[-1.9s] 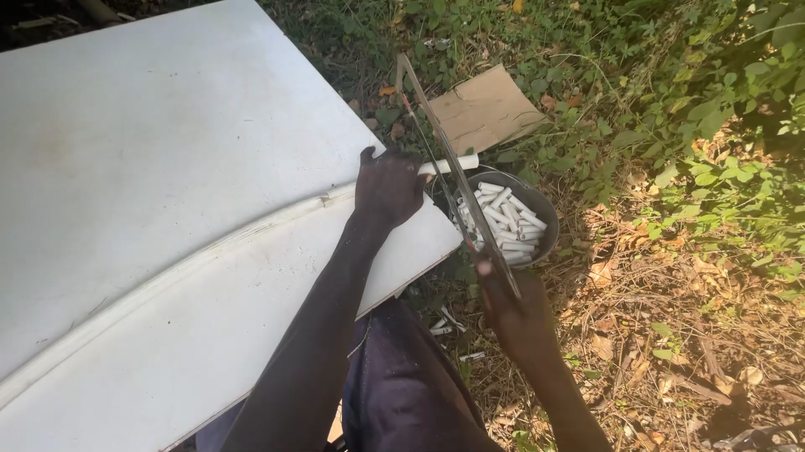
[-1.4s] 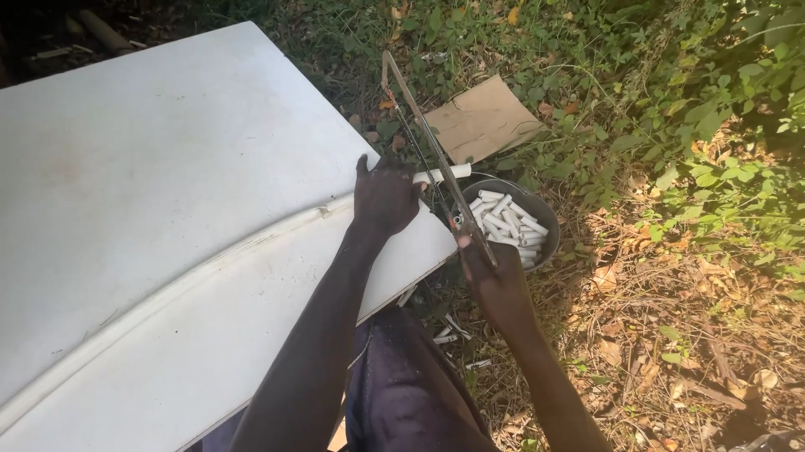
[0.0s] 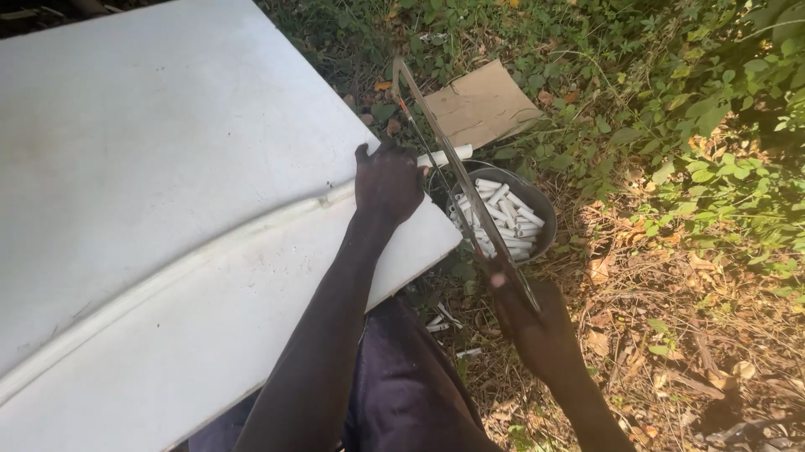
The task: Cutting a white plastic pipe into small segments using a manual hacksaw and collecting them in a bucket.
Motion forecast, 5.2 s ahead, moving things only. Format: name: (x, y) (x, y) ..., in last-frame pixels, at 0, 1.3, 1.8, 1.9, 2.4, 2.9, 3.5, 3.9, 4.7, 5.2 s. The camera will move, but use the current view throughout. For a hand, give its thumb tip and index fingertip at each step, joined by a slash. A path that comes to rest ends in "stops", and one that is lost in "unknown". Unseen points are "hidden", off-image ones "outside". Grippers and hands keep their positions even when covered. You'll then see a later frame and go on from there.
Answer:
metal hacksaw: (463, 188) (460, 173) (467, 199) (446, 168) (466, 199) (460, 180) (481, 215) (503, 239) (477, 197) (482, 210)
long white plastic pipe: (211, 251) (222, 254) (219, 249) (215, 254) (219, 252) (222, 255) (220, 278) (235, 272) stops
left hand: (422, 170)/(413, 163) (425, 169)/(414, 163) (422, 165)/(412, 157) (420, 166)/(412, 159) (423, 167)/(412, 161) (434, 173)/(420, 164) (443, 189)/(434, 173) (441, 185)/(429, 177) (448, 188)/(429, 194) (454, 185)/(430, 193)
right hand: (504, 280)/(493, 321) (489, 244)/(478, 278) (506, 294)/(504, 342) (470, 241)/(465, 281) (502, 293)/(517, 346) (488, 269)/(486, 295) (514, 305)/(522, 360) (546, 333)/(574, 406) (509, 276)/(505, 326) (504, 304)/(499, 354)

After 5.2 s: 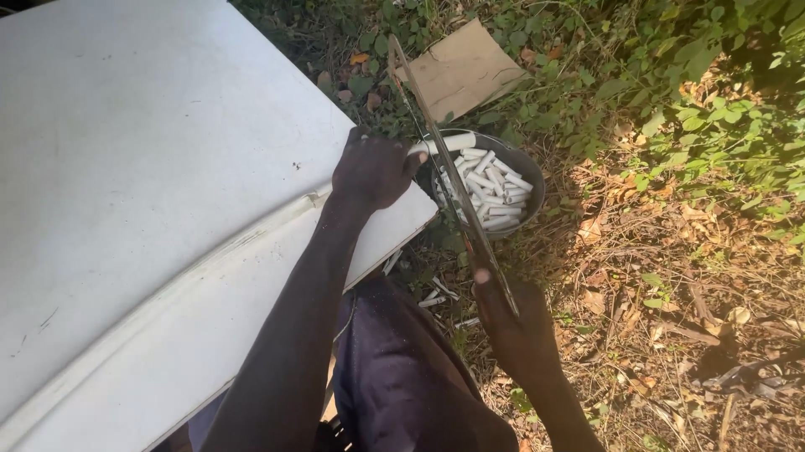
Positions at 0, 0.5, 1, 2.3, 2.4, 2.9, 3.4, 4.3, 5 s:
metal hacksaw: (450, 176) (455, 177) (447, 173) (446, 179) (446, 184) (444, 177) (472, 171) (453, 166) (449, 148)
long white plastic pipe: (208, 261) (217, 251) (214, 248) (208, 237) (213, 236) (209, 226) (215, 212) (210, 214) (203, 216)
left hand: (425, 152)/(403, 164) (426, 155)/(401, 160) (430, 152)/(397, 167) (415, 151)/(394, 164) (412, 154)/(398, 159) (413, 150)/(388, 155) (410, 152)/(399, 147) (412, 160)/(397, 152) (406, 164)/(402, 146)
right hand: (479, 271)/(479, 321) (484, 268)/(491, 318) (472, 270)/(481, 319) (468, 290)/(468, 333) (465, 294)/(463, 337) (458, 289)/(469, 324) (509, 260)/(505, 299) (482, 253)/(446, 238) (484, 209)/(445, 233)

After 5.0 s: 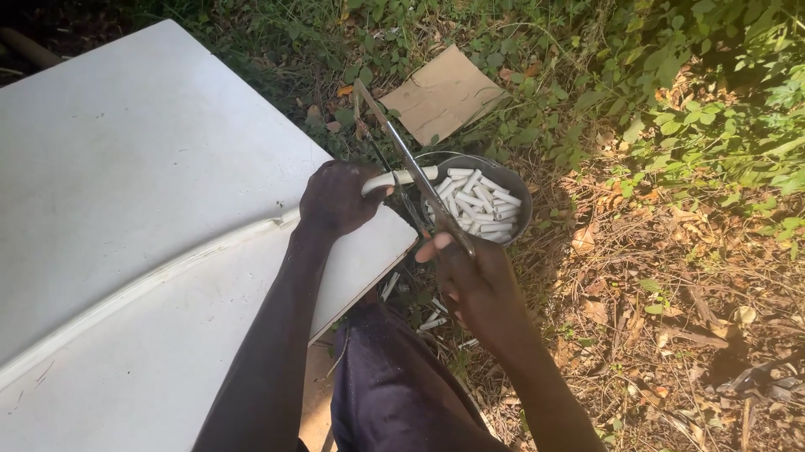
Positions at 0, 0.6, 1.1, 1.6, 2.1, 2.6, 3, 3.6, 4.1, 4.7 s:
metal hacksaw: (413, 178) (425, 200) (409, 207) (405, 195) (419, 204) (418, 194) (419, 188) (383, 170) (309, 170) (304, 184)
long white plastic pipe: (189, 259) (189, 258) (183, 274) (180, 278) (176, 279) (177, 277) (178, 278) (84, 292) (41, 318) (40, 291)
left hand: (384, 192)/(380, 175) (387, 188)/(383, 176) (387, 201)/(380, 192) (389, 201)/(382, 194) (389, 201)/(382, 191) (386, 201)/(381, 188) (387, 204)/(384, 190) (211, 132)/(212, 132) (241, 142)/(227, 145) (280, 159)/(257, 152)
right hand: (451, 234)/(418, 260) (470, 276)/(443, 301) (441, 291)/(422, 314) (432, 272)/(415, 294) (449, 285)/(430, 310) (452, 264)/(420, 284) (451, 252)/(419, 273) (379, 238)/(382, 235) (294, 242)/(316, 222) (272, 107)/(270, 122)

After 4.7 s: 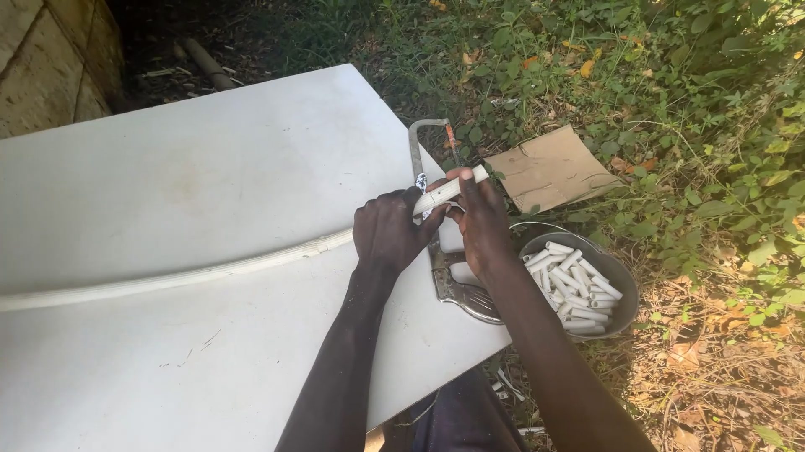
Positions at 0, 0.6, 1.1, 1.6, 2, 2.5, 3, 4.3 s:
long white plastic pipe: (226, 271) (237, 237) (262, 243) (305, 247) (294, 245) (292, 246) (329, 234) (305, 241)
short white pipe segment: hidden (467, 190) (578, 318) (571, 371) (567, 332) (545, 309) hidden hidden
left hand: (444, 209)/(419, 197) (446, 221)/(428, 212) (427, 239)/(425, 226) (420, 241)/(420, 229) (422, 241)/(422, 229) (424, 239)/(423, 230) (431, 231)/(429, 224) (432, 240)/(430, 232)
right hand: (465, 167)/(445, 176) (481, 166)/(457, 182) (593, 300)/(586, 296) (581, 360)/(571, 357) (573, 320)/(574, 319) (550, 321)/(545, 311) (505, 359)/(505, 359) (501, 366)/(496, 373)

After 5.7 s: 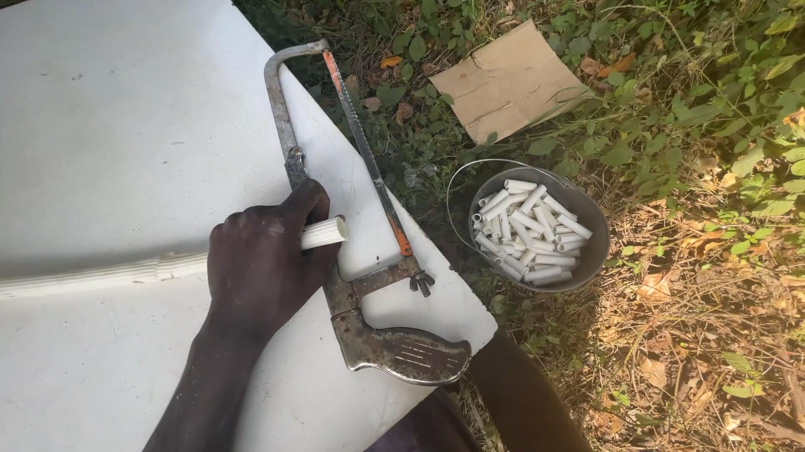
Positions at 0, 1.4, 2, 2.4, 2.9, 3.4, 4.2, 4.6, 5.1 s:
metal hacksaw: (352, 223) (352, 223) (364, 222) (498, 176) (525, 219) (492, 226) (492, 240) (493, 237) (486, 205)
long white plastic pipe: (132, 271) (73, 300) outside (16, 379) (121, 368) (173, 323) (171, 309) (170, 316) (173, 308)
left hand: (324, 236)/(318, 228) (322, 244)/(314, 228) (282, 269)/(287, 244) (344, 255)/(348, 226) (405, 258)/(407, 224) (447, 221)/(437, 202) (445, 215)/(435, 196) (438, 218)/(430, 207) (442, 215)/(435, 206)
right hand: (448, 292)/(453, 290) (525, 333)/(521, 324) (356, 380)/(382, 344) (564, 305)/(571, 324) (621, 447)/outside (569, 437)/(535, 424) (543, 445)/outside (556, 437)/outside (539, 379)/(526, 406)

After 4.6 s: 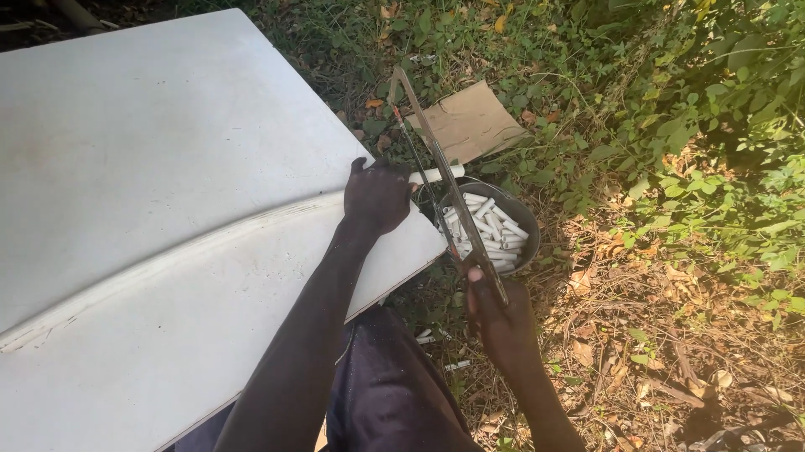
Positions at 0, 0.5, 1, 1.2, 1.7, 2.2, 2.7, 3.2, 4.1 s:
metal hacksaw: (447, 191) (443, 176) (452, 196) (458, 200) (440, 167) (460, 200) (472, 215) (477, 212) (452, 181)
long white plastic pipe: (220, 239) (223, 233) (225, 236) (227, 227) (226, 229) (228, 228) (234, 222) (233, 221) (237, 213)
right hand: (476, 275)/(471, 314) (469, 252)/(464, 283) (483, 279)/(488, 324) (493, 294)/(497, 336) (467, 235)/(461, 275) (492, 284)/(500, 328) (527, 305)/(505, 328) (525, 289)/(501, 314) (485, 252)/(464, 271)

